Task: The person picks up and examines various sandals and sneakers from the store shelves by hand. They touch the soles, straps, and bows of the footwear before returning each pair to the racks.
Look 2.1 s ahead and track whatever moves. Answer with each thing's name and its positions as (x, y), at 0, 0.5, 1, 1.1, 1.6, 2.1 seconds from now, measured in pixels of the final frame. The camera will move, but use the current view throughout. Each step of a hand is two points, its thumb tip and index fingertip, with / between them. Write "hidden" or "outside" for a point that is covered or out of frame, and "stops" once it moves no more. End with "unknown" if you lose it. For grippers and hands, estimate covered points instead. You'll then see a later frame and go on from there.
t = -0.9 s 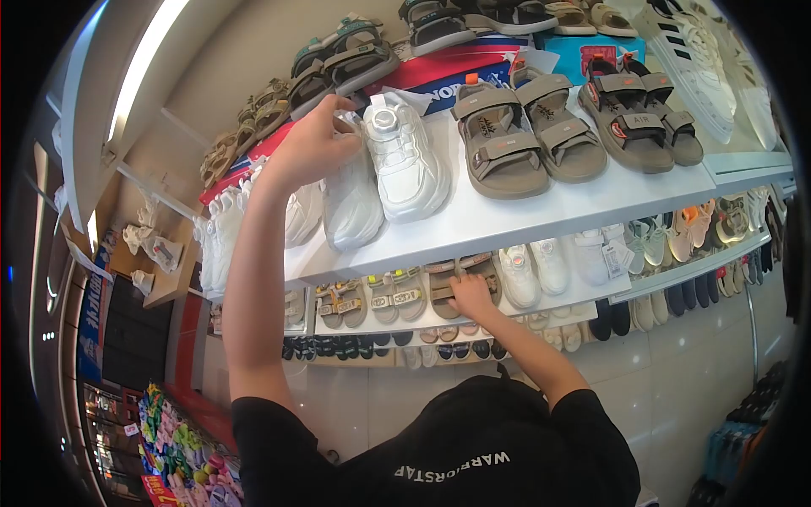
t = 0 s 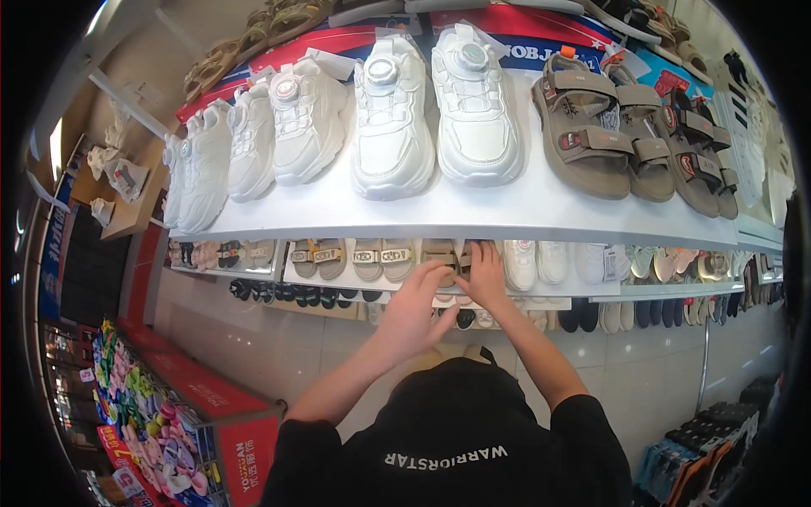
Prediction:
left hand: (451, 312)/(446, 271) (452, 284)/(447, 250) (451, 276)/(442, 245) (447, 271)/(437, 241) (477, 304)/(476, 285) (510, 326)/(504, 288)
right hand: (457, 276)/(473, 244) (459, 269)/(475, 247) (460, 269)/(475, 249) (465, 267)/(480, 246) (512, 256)/(527, 219) (539, 264)/(551, 243)

